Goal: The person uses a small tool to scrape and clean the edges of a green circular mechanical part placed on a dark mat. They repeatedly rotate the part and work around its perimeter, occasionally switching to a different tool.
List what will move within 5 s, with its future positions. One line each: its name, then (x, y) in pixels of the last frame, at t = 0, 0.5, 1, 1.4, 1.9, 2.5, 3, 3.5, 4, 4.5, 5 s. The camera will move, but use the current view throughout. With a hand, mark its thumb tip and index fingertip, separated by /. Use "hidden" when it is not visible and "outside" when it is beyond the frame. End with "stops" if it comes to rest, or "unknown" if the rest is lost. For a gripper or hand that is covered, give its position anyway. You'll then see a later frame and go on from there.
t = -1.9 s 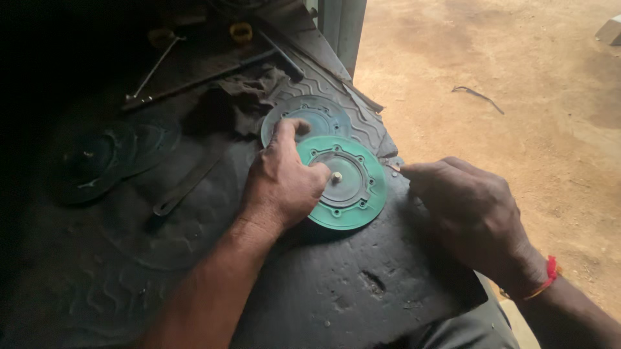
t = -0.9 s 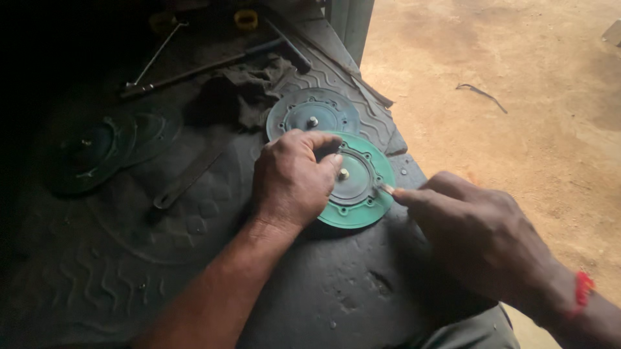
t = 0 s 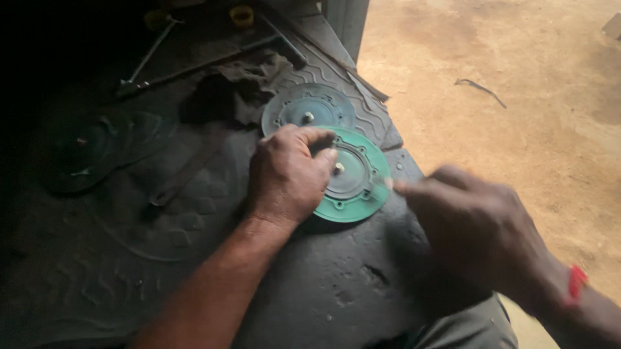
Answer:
small wire brush: (387, 182) (382, 170) (377, 184) (379, 190) (381, 173) (372, 196) (380, 166) (374, 182) (388, 191) (377, 187) (392, 194)
right hand: (416, 206)/(395, 182) (413, 196)/(395, 184) (407, 212)/(385, 190) (405, 214)/(383, 194) (402, 198)/(387, 181) (393, 213)/(371, 191) (415, 198)/(397, 180) (415, 208)/(387, 186) (410, 216)/(383, 190) (415, 215)/(393, 198) (413, 225)/(394, 194)

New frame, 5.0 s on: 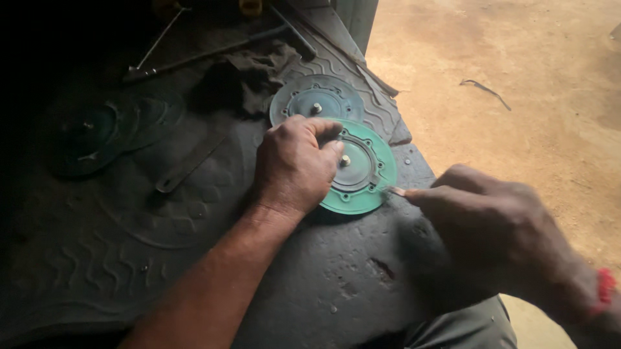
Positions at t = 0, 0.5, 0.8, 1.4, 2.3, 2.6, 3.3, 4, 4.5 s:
small wire brush: (396, 191) (389, 167) (388, 182) (396, 173) (382, 164) (389, 187) (382, 183) (379, 172) (370, 202)
left hand: (339, 146)/(336, 128) (340, 146)/(334, 128) (341, 146)/(334, 129) (334, 145)/(321, 109) (328, 149)/(308, 121) (326, 150)/(305, 110) (323, 146)/(310, 103) (327, 144)/(314, 99) (325, 145)/(315, 102)
right hand: (416, 222)/(398, 191) (416, 190)/(397, 173) (421, 212)/(399, 184) (425, 200)/(409, 181) (416, 186)/(395, 170) (419, 207)/(400, 189) (410, 213)/(384, 184) (405, 197)/(385, 176) (402, 225)/(378, 201)

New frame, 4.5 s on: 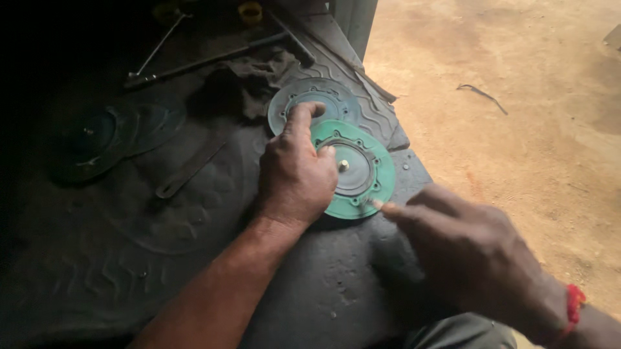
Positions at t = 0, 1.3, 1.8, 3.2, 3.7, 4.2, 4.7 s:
green circular diaphragm with metal center: (346, 169) (347, 166) (347, 166) (348, 165) (344, 170) (347, 186) (348, 185)
small wire brush: (376, 204) (375, 199) (389, 173) (385, 203) (399, 181) (398, 177) (401, 197)
left hand: (330, 146)/(321, 104) (331, 144)/(321, 103) (330, 146)/(322, 106) (330, 144)/(322, 105) (328, 168)/(304, 114) (342, 159)/(320, 137) (341, 159)/(321, 135)
right hand: (407, 227)/(383, 203) (406, 220)/(382, 195) (419, 207)/(401, 190) (418, 232)/(393, 205) (421, 214)/(415, 184) (424, 202)/(409, 182) (427, 226)/(409, 198)

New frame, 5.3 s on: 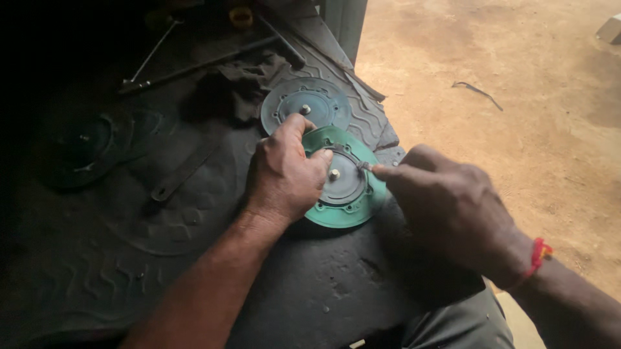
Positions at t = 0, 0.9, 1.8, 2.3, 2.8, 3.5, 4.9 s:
small wire brush: (369, 167) (372, 165) (361, 205) (373, 176) (359, 208) (381, 175) (364, 193)
right hand: (400, 186)/(374, 172) (404, 188)/(382, 173) (389, 237)/(371, 207) (401, 215)/(378, 191) (385, 230)/(357, 204) (406, 208)/(396, 177) (385, 222)/(362, 189)

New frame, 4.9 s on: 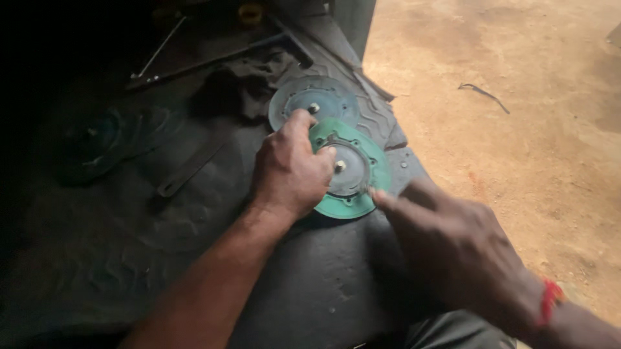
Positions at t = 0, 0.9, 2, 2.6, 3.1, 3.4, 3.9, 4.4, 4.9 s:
small wire brush: (372, 192) (376, 178) (376, 185) (358, 184) (361, 183) (363, 180) (368, 181) (400, 159) (348, 184)
left hand: (333, 147)/(313, 123) (331, 143)/(313, 116) (332, 144)/(315, 121) (333, 144)/(320, 127) (331, 147)/(320, 129) (330, 147)/(321, 133) (334, 148)/(324, 128) (334, 143)/(327, 133) (327, 129)/(326, 133)
right hand: (393, 222)/(370, 188) (403, 216)/(382, 186) (405, 198)/(371, 187) (394, 190)/(370, 192) (393, 186)/(375, 191) (395, 181)/(381, 187) (397, 189)/(380, 183) (425, 166)/(409, 162) (388, 193)/(352, 185)

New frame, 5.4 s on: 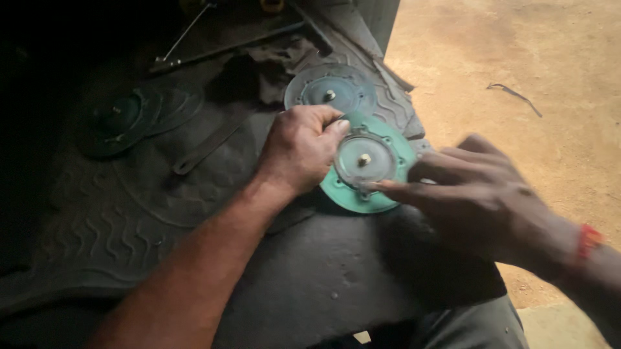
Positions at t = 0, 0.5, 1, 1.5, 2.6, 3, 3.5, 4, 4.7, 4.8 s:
small wire brush: (371, 185) (400, 191) (393, 178) (375, 170) (417, 167) (424, 162) (405, 167) (397, 152) (364, 143) (356, 161)
left hand: (346, 122)/(348, 123) (350, 125)/(351, 123) (351, 127)/(352, 125) (349, 128)/(351, 128) (349, 129)/(351, 129) (349, 131)/(349, 126) (350, 131)/(352, 126) (347, 131)/(349, 131) (341, 122)/(343, 135) (341, 122)/(341, 135)
right hand: (399, 205)/(372, 188) (431, 200)/(395, 193) (440, 180)/(409, 184) (421, 184)/(395, 178) (435, 171)/(418, 173) (444, 171)/(430, 170) (430, 178)/(420, 172) (424, 161)/(409, 158) (396, 165)/(381, 154) (386, 171)/(372, 164)

